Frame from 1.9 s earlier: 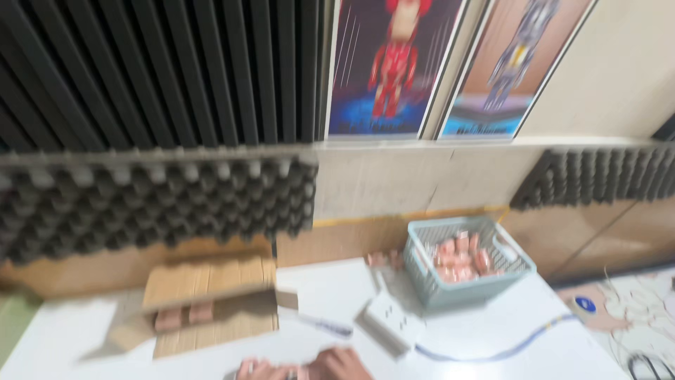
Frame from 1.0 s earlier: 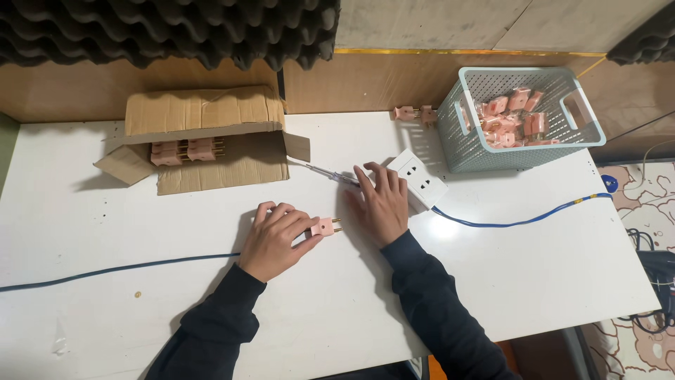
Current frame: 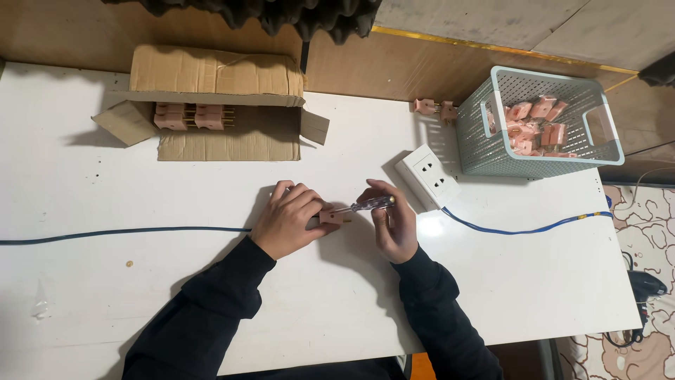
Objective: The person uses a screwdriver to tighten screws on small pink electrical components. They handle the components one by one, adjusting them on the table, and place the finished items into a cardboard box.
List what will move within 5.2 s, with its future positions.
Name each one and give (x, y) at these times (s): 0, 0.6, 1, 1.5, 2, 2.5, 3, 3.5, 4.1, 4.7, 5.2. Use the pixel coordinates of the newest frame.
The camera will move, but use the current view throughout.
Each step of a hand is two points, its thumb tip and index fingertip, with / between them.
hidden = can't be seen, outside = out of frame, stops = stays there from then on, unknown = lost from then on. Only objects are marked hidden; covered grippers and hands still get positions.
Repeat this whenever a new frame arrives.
clear-handled screwdriver: (364, 206) (360, 207) (358, 207) (356, 207) (355, 208) (346, 203) (345, 206) stops
right hand: (378, 208)/(373, 181) (366, 212)/(367, 181) (360, 210)/(365, 190) (361, 211)/(365, 189) (359, 210)/(362, 187) (347, 202)/(346, 184) (348, 207)/(338, 189) (352, 206)/(348, 189) (351, 208)/(348, 187) (354, 209)/(351, 185) (348, 211)/(347, 191)

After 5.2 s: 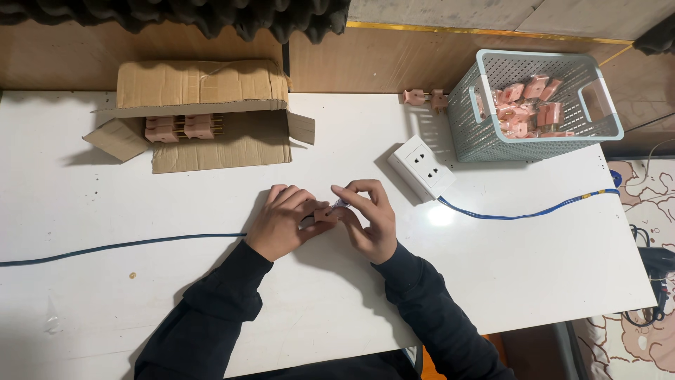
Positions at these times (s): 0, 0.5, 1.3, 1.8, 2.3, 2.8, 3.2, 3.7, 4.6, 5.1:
clear-handled screwdriver: (340, 205) (340, 204) (342, 202) (341, 203) (344, 202) (362, 200) (364, 182) (349, 201) (361, 171) (387, 184)
pink plug with blue cable: (325, 214) (325, 214) (326, 214) (327, 215) (326, 215) (326, 211) (318, 197) (302, 177) (313, 192) (328, 235)
left hand: (331, 225)/(324, 208) (332, 226)/(326, 210) (333, 226)/(327, 208) (332, 225)/(326, 207) (332, 225)/(327, 208) (329, 220)/(325, 204) (305, 200)/(319, 183) (292, 186)/(300, 169) (308, 202)/(310, 178) (334, 237)/(334, 231)
right hand: (339, 207)/(335, 188) (341, 209)/(336, 188) (344, 207)/(338, 186) (345, 205)/(338, 186) (346, 205)/(342, 179) (361, 202)/(369, 185) (377, 184)/(383, 169) (380, 194)/(369, 191) (375, 179)/(370, 170) (395, 178)/(388, 175)

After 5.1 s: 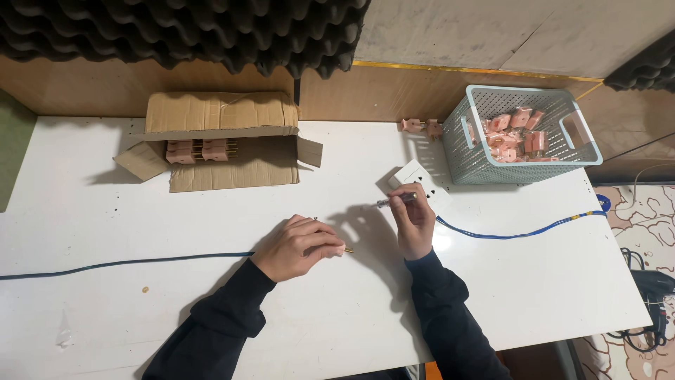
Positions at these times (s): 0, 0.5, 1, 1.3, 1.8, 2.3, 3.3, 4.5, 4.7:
clear-handled screwdriver: (388, 202) (386, 210) (380, 210) (380, 209) (380, 210) (366, 225) (359, 233) (352, 233) (354, 233)
pink plug cover: hidden (335, 240) (297, 201) (300, 206) stops
left hand: (339, 251)/(339, 245) (334, 250)/(337, 234) (293, 203)/(292, 191) (296, 218)/(307, 221) (291, 240)/(319, 226) (342, 248)/(335, 238) stops
right hand: (395, 196)/(389, 194) (394, 202)/(384, 200) (384, 205)/(381, 199) (384, 204)/(381, 198) (385, 206)/(381, 200) (368, 225)/(364, 217) (355, 242)/(353, 207) (359, 231)/(344, 220) (357, 233)/(350, 219)

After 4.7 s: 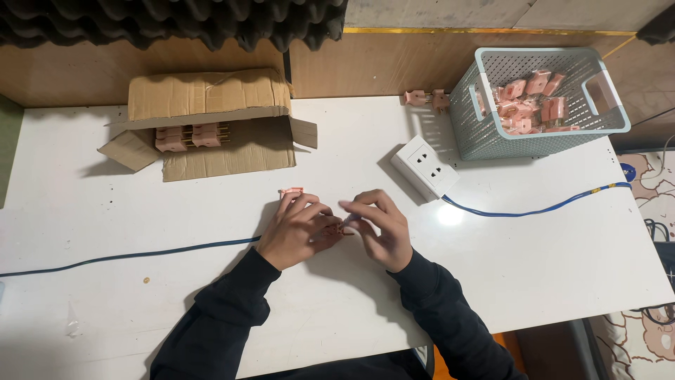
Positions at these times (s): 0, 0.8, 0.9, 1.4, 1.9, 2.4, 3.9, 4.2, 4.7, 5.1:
clear-handled screwdriver: (349, 220) (352, 215) (352, 216) (359, 212) (380, 195) (361, 208) (358, 213) (357, 213) (356, 215) (352, 219)
left hand: (340, 235)/(336, 223) (339, 233)/(337, 222) (337, 233)/(336, 222) (342, 233)/(338, 218) (276, 202)/(268, 192) (332, 238)/(326, 219) (340, 237)/(331, 222) stops
right hand: (353, 220)/(344, 205) (358, 216)/(350, 200) (355, 222)/(348, 202) (365, 214)/(363, 194) (390, 196)/(398, 178) (365, 207)/(374, 190) (357, 213)/(365, 201) (357, 214)/(364, 201) (355, 216)/(360, 203) (354, 221)/(355, 209)

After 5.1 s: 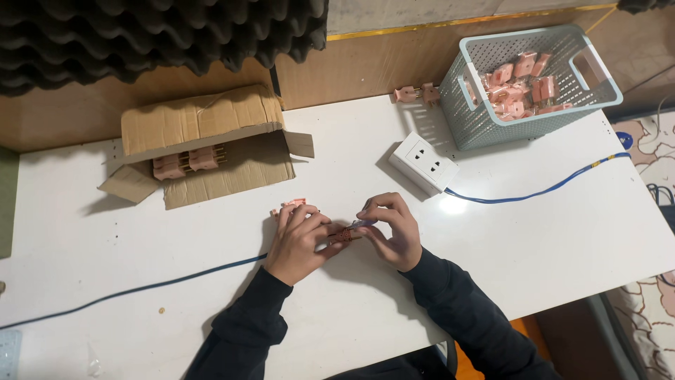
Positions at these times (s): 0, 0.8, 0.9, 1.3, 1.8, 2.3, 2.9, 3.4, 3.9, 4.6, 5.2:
right hand: (361, 225)/(360, 213) (358, 228)/(354, 211) (360, 226)/(356, 211) (362, 225)/(359, 204) (362, 225)/(359, 206) (363, 222)/(360, 203) (365, 221)/(361, 200) (361, 220)/(361, 193) (359, 222)/(368, 198) (353, 230)/(360, 210) (352, 233)/(358, 212)

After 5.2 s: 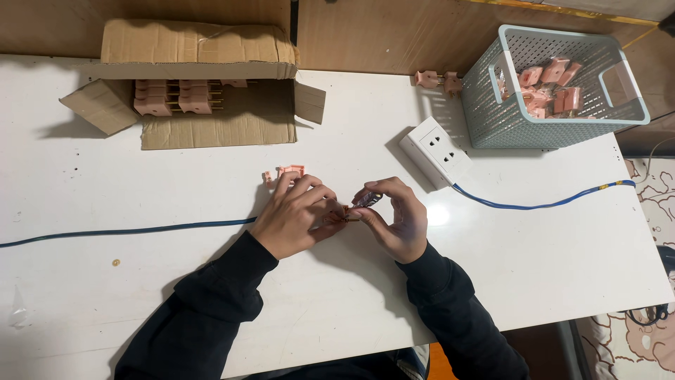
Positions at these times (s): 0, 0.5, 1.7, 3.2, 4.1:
right hand: (353, 210)/(366, 186) (358, 205)/(362, 188) (367, 203)/(370, 181) (376, 202)/(366, 185) (376, 204)/(368, 177)

